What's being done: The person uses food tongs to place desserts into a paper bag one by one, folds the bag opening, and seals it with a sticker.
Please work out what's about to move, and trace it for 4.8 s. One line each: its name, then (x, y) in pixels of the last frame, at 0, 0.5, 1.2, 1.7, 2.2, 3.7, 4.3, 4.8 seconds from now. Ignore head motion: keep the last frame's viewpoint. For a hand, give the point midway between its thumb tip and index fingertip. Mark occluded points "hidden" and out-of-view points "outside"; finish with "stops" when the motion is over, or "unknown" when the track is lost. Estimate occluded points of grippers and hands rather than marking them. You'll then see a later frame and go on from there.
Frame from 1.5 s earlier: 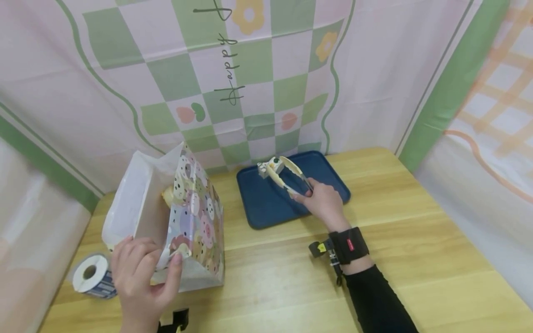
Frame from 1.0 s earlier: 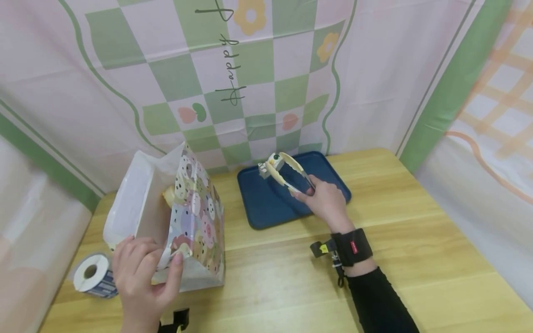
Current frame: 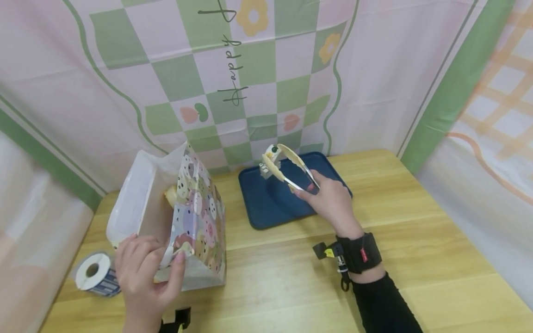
metal food tongs with cream tips: (294, 171) (293, 168) (284, 171) (276, 173) (264, 174) (201, 196) (218, 185) (256, 175)
small white cake with green and orange fruit topping: (272, 153) (271, 148) (258, 149) (249, 148) (232, 146) (149, 171) hidden hidden
right hand: (314, 180) (315, 178) (307, 181) (299, 184) (287, 184) (231, 204) (248, 192) (279, 182)

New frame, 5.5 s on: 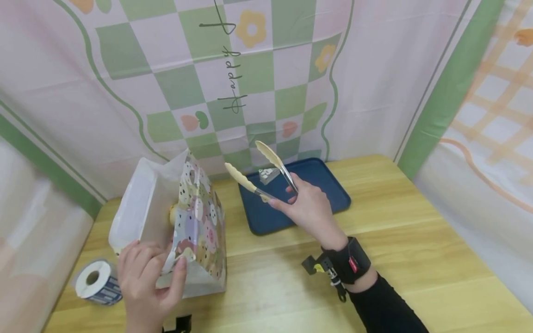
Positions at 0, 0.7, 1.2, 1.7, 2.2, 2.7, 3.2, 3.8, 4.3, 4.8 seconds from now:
metal food tongs with cream tips: (269, 181) (275, 182) (279, 183) (281, 185) (283, 186) (282, 187) (283, 188) (283, 187) (281, 182) (278, 177)
cake slice with chocolate drizzle: (267, 175) (267, 175) (267, 175) (267, 175) (267, 175) (267, 175) (266, 174) (265, 172) (262, 163) (255, 156)
right hand: (291, 186) (295, 186) (299, 187) (300, 191) (301, 191) (301, 192) (300, 195) (300, 195) (298, 193) (296, 192)

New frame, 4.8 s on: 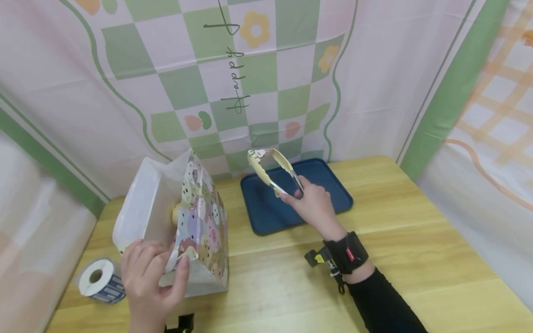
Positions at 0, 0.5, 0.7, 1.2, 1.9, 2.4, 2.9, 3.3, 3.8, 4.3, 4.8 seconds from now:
metal food tongs with cream tips: (281, 178) (274, 173) (270, 173) (253, 177) (223, 195) (208, 207) (211, 209) (244, 199) (283, 193) (312, 182) (334, 174)
cake slice with chocolate drizzle: (258, 155) (246, 147) (238, 145) (214, 144) (174, 166) (154, 181) hidden hidden hidden hidden hidden
right hand: (298, 192) (294, 183) (290, 183) (274, 187) (252, 203) (238, 214) (243, 214) (272, 207) (306, 201) (333, 190) (351, 182)

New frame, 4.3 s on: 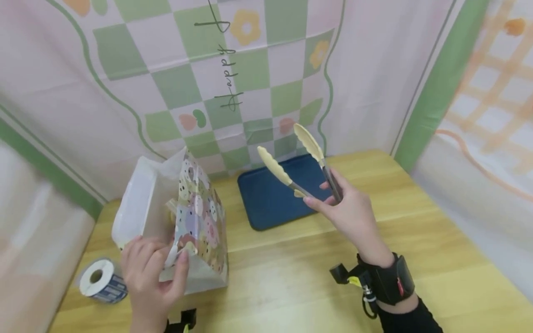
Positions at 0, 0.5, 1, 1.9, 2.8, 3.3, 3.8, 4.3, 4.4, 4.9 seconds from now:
metal food tongs with cream tips: (306, 173) (327, 166) (346, 164) (359, 177) (370, 192) (373, 196) stops
left hand: (191, 255) (190, 255) (190, 255) (191, 255) (190, 257) (191, 255) (192, 245) (169, 260) (170, 262) (175, 260)
right hand: (327, 182) (345, 174) (362, 173) (371, 186) (382, 197) (381, 205) (347, 173) (238, 173) (225, 171) (216, 177)

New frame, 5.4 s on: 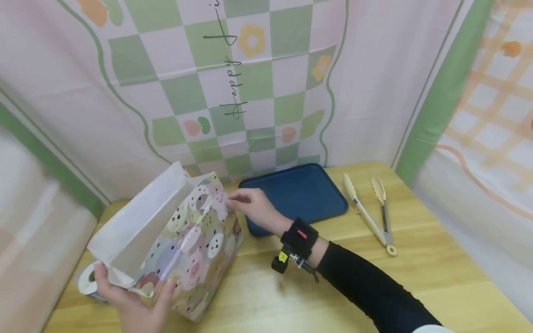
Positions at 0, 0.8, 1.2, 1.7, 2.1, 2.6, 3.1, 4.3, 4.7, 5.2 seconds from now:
paper bag with cartoon animal print: (173, 243) (198, 252) (224, 245) (264, 235) (268, 230) (269, 230) (270, 236) (273, 241) stops
left hand: (149, 270) (149, 259) (179, 245) (222, 231) (224, 233) (229, 230) (233, 223) unknown
right hand: (236, 202) (274, 239) (299, 246) (336, 241) (340, 223) (327, 208) (324, 205) (314, 197) (315, 200) (315, 193)

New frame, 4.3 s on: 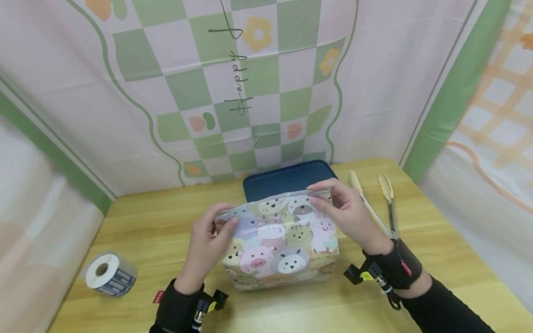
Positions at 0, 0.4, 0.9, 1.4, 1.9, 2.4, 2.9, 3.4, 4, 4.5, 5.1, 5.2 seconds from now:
roll of blue and white stickers: (111, 275) (111, 275) (111, 275) (111, 275) (111, 275) (111, 275) (111, 275) (115, 275) (115, 276) (163, 276) (196, 281) (195, 281)
right hand: (321, 197) (322, 200) (322, 193) (326, 210) (333, 238) (329, 247) (324, 255) (277, 313) (260, 316) (245, 296) (206, 269) (205, 269)

